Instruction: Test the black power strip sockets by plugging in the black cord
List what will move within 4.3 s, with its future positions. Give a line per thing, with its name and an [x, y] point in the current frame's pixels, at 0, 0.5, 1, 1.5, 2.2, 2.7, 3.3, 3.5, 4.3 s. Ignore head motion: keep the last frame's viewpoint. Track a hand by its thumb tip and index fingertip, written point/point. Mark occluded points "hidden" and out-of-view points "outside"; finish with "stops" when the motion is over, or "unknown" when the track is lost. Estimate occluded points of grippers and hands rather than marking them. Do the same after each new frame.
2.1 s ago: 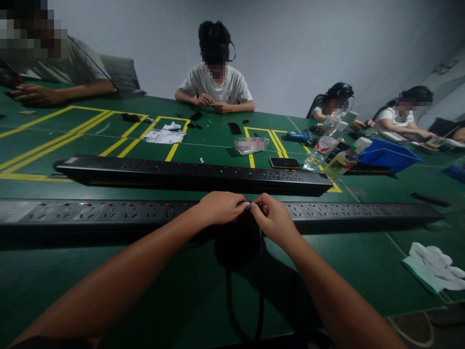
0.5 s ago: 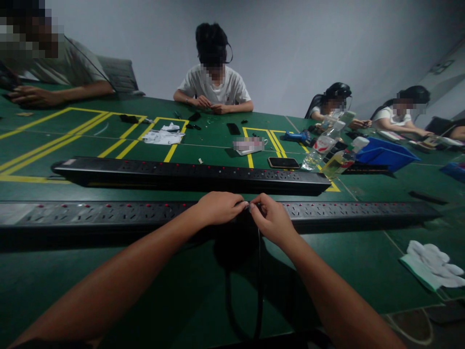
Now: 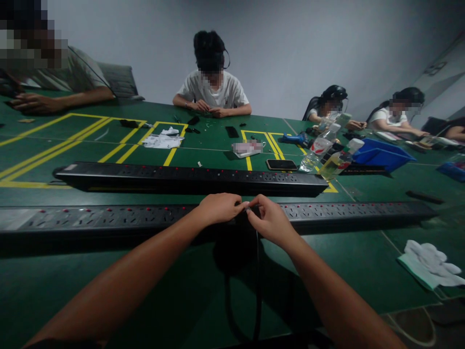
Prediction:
black power cord with plug: [259, 259] [258, 254] [242, 260] stops
left hand: [248, 204]/[239, 209] [244, 200]/[237, 207] [233, 203]/[229, 206] [232, 203]/[229, 206] [237, 199]/[231, 207] stops
right hand: [248, 210]/[249, 209] [252, 201]/[253, 195] [232, 210]/[232, 209] [234, 211]/[234, 209] [236, 209]/[234, 209] [240, 211]/[233, 207] stops

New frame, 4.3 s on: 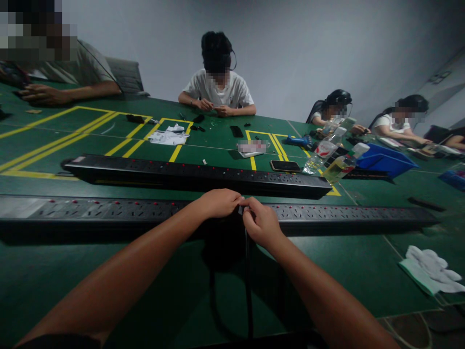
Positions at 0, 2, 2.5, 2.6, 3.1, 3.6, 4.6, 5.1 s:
long black power strip: [227, 214] [225, 213] [226, 214] [226, 214] [226, 214] [225, 214] [231, 216] [237, 217]
black power cord with plug: [247, 258] [237, 257] [234, 255] [233, 255] [231, 256] [228, 261] [246, 261] [246, 261]
left hand: [243, 201]/[237, 207] [232, 203]/[231, 206] [224, 208]/[225, 211] [224, 208]/[225, 211] [225, 208]/[224, 210] [225, 202]/[227, 203] [209, 228]/[220, 210] [233, 228]/[238, 206]
right hand: [247, 210]/[240, 206] [227, 207]/[227, 204] [223, 204]/[224, 204] [224, 204]/[224, 203] [224, 202]/[224, 200] [224, 205]/[223, 200] [251, 227]/[254, 204] [270, 228]/[269, 203]

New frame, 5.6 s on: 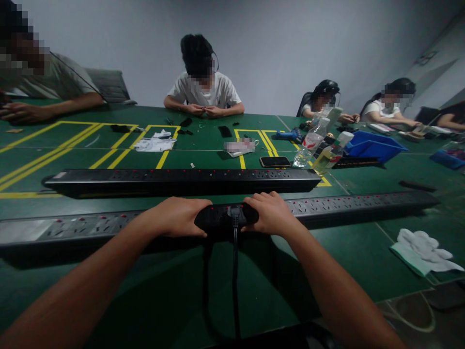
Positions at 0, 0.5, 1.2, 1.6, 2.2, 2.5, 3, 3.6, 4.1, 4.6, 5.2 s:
black power cord with plug: [235, 262] [235, 262] [246, 262] [247, 263] [250, 264] [251, 263] [232, 265] stops
left hand: [206, 234]/[213, 213] [218, 219]/[223, 210] [239, 207]/[236, 213] [239, 207]/[232, 213] unknown
right hand: [244, 230]/[245, 203] [252, 214]/[249, 203] [237, 215]/[244, 211] [236, 215]/[241, 211] [239, 207]/[240, 202] [232, 210]/[234, 209] [224, 211]/[225, 208] [225, 215]/[225, 213] stops

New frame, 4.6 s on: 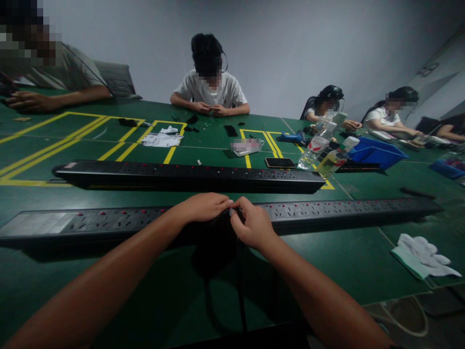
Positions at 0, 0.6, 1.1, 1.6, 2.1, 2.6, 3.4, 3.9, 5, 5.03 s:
black power cord with plug: [239, 263] [239, 263] [239, 264] [236, 282] [229, 269] [231, 266] [233, 266] [234, 266] [207, 267] [207, 267]
right hand: [234, 213]/[233, 210] [234, 212]/[234, 210] [232, 213]/[233, 209] [223, 221]/[218, 216] [215, 215]/[215, 213] [219, 210]/[219, 208] [220, 211]/[218, 209] [221, 210]/[219, 208] [206, 207]/[208, 198] [206, 206]/[207, 197]

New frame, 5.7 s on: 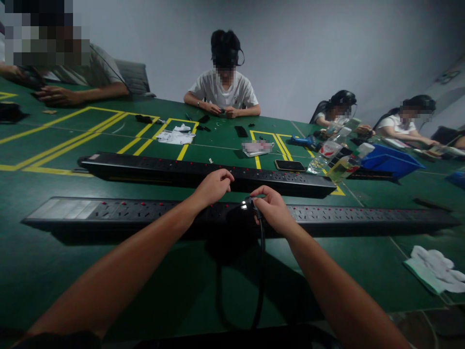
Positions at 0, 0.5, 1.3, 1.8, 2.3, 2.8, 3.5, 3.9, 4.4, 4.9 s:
long black power strip: [259, 216] [259, 216] [260, 217] [258, 216] [258, 216] [262, 218] [265, 219] [265, 218] [266, 218] [269, 218]
black power cord with plug: [263, 250] [245, 258] [219, 262] [213, 262] [221, 260] [221, 260] [228, 263] [231, 260] [264, 269] [275, 285]
left hand: [227, 181]/[233, 181] [228, 182]/[234, 181] [224, 176]/[229, 173] [223, 175]/[227, 172] [228, 179]/[232, 176] [231, 197]/[233, 198] [226, 207]/[229, 210] [224, 210]/[230, 209] [226, 206]/[231, 206] [229, 206]/[232, 207]
right hand: [251, 199]/[251, 196] [234, 206]/[232, 204] [213, 207]/[214, 204] [210, 208]/[212, 204] [239, 226]/[239, 198] [249, 229]/[248, 205] [219, 213]/[225, 206] [223, 203]/[224, 203] [253, 227]/[248, 218] [263, 245]/[259, 235]

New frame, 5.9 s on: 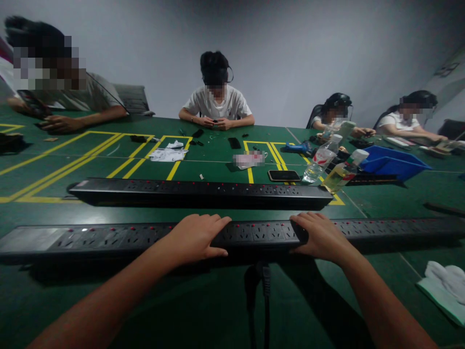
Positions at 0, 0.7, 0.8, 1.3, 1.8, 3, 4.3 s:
long black power strip: [254, 235] [248, 234] [246, 236] [219, 236] [190, 236] [182, 236] [139, 239]
left hand: [226, 251]/[231, 219] [223, 252]/[227, 220] [218, 254]/[222, 223] [210, 251]/[218, 224] [185, 256]/[197, 230] [216, 257]/[219, 227] [184, 248]/[196, 229]
right hand: [294, 249]/[289, 220] [298, 242]/[297, 217] [293, 243]/[292, 218] [282, 244]/[278, 217] [265, 250]/[268, 223] [288, 247]/[288, 221] [261, 246]/[263, 220]

